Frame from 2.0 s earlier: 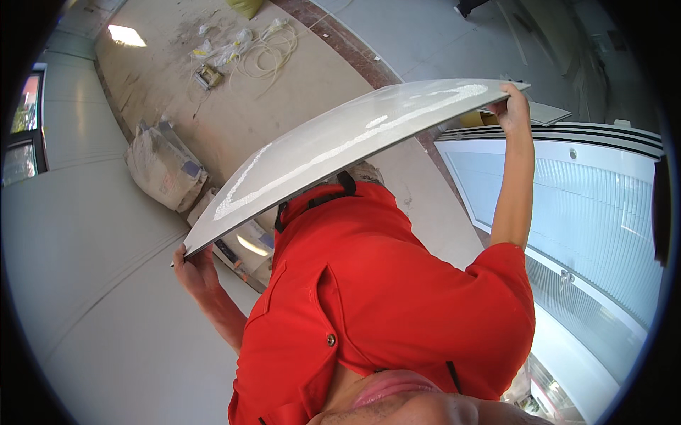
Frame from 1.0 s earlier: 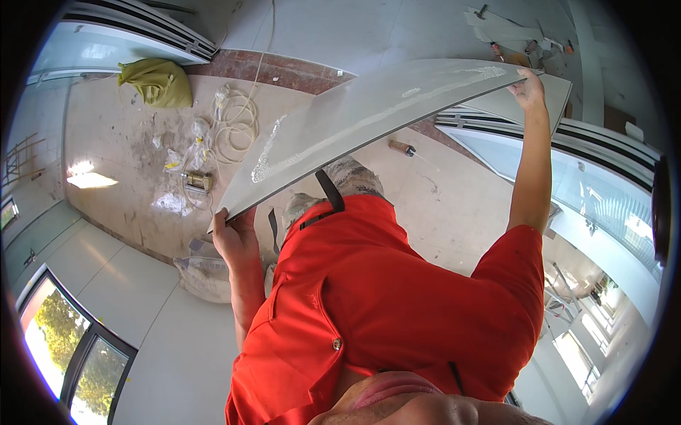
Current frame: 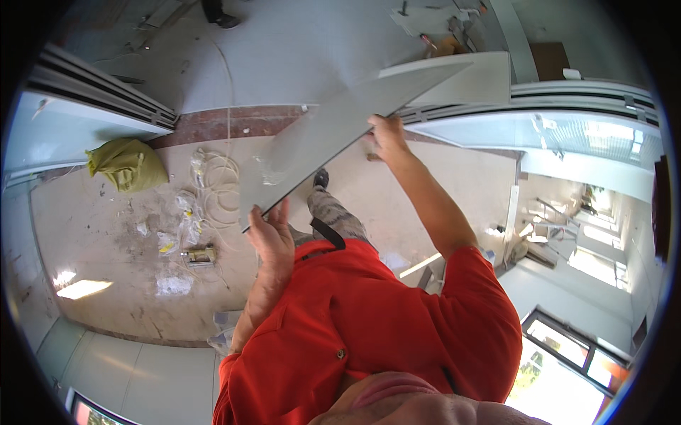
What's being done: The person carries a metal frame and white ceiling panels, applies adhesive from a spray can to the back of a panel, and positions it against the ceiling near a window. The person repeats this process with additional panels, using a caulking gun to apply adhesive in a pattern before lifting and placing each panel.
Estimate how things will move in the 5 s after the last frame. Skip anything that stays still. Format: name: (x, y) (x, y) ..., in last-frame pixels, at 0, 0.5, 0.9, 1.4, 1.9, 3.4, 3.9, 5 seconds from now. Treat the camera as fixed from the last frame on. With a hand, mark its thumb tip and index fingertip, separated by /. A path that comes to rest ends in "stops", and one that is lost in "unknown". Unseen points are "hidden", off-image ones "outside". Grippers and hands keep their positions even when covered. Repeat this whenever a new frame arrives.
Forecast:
square white ceiling panel: (330, 133) (369, 119) (376, 89) (365, 77) (326, 37) (290, 105) (278, 130) (288, 113)
gold foam adhesive spray can: (375, 157) (375, 157) (375, 157) (375, 157) (375, 157) (375, 157) (375, 157) (354, 135)
left hand: (256, 209)/(261, 197) (223, 240)/(226, 230) (264, 193)/(262, 184) (256, 94)/(252, 92) (217, 102)/(218, 106) (294, 215)/(283, 207) (293, 225)/(288, 217) (288, 177)/(287, 179)
right hand: (368, 115)/(369, 107) (430, 61)/(425, 56) (438, 60)/(431, 50) (409, 21)/(404, 17) outside (306, 159)/(294, 148) (293, 168)/(287, 159) (367, 118)/(359, 114)

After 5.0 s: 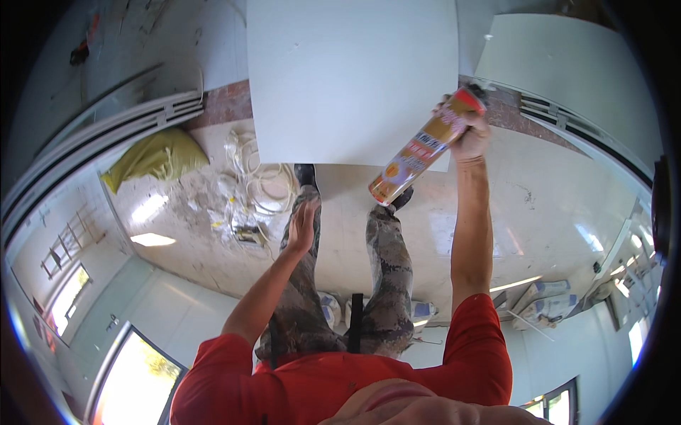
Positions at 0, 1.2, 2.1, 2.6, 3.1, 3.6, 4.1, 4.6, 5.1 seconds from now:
gold foam adhesive spray can: (426, 147) (276, 158) (284, 14) (285, 98) (323, 185) (456, 205) (465, 38) (347, 7) (397, 77)
left hand: (310, 209)/(315, 203) (266, 173)/(287, 170) (331, 184)/(335, 180) (349, 197)/(350, 195) (357, 216)/(361, 217) (363, 228)/(366, 224) (362, 214)/(365, 214) (357, 199)/(362, 201) (353, 192)/(359, 193)
right hand: (452, 124)/(437, 110) (264, 110)/(277, 89) outside (255, 55)/(260, 50) (313, 138)/(318, 129) (471, 154)/(466, 152) outside outside (377, 13)/(378, 17)

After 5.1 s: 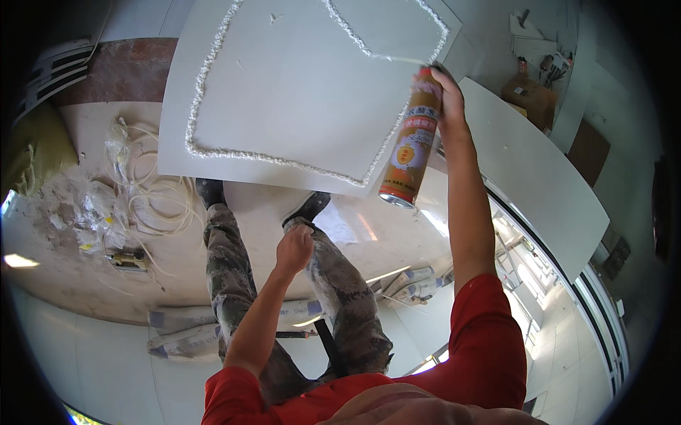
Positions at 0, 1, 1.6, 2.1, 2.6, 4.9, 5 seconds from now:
gold foam adhesive spray can: (413, 138) (423, 212) (380, 223) (386, 160) (355, 235) hidden hidden
left hand: (308, 233)/(311, 232) (305, 244)/(307, 244) (303, 251)/(304, 250) (301, 244)/(301, 244) (296, 253)/(296, 249) (392, 319)/(390, 310) (395, 314)/(394, 304)
right hand: (440, 68)/(430, 66) (447, 152)/(444, 136) (406, 164)/(408, 137) (423, 95)/(417, 79) (394, 192)/(390, 176) (244, 312)/(229, 301) (257, 335)/(242, 327)

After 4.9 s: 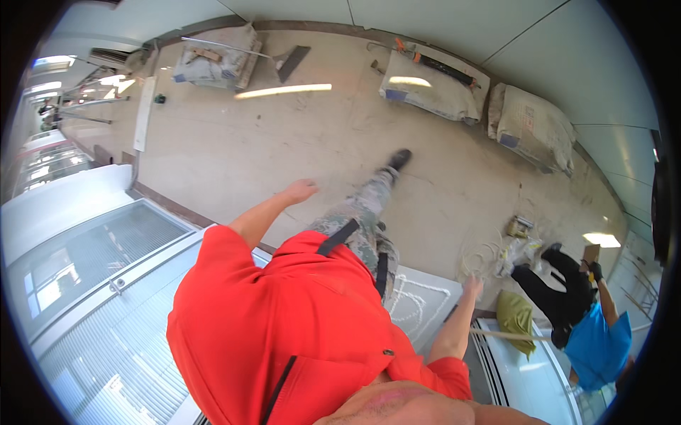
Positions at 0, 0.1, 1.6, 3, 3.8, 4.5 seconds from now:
black and orange caulking gun: (434, 64) (434, 64) (457, 127) (448, 382) (409, 383) (418, 378)
left hand: (322, 191)/(320, 188) (312, 185)/(312, 189) (353, 128)/(350, 113) (455, 343)/(445, 335) (468, 301)/(472, 298) (471, 305)/(474, 303)
right hand: (471, 276)/(474, 276) (480, 239)/(485, 238) (413, 158)/(408, 165) (430, 367)/(430, 359) (398, 373)/(399, 368) (407, 369)/(406, 361)

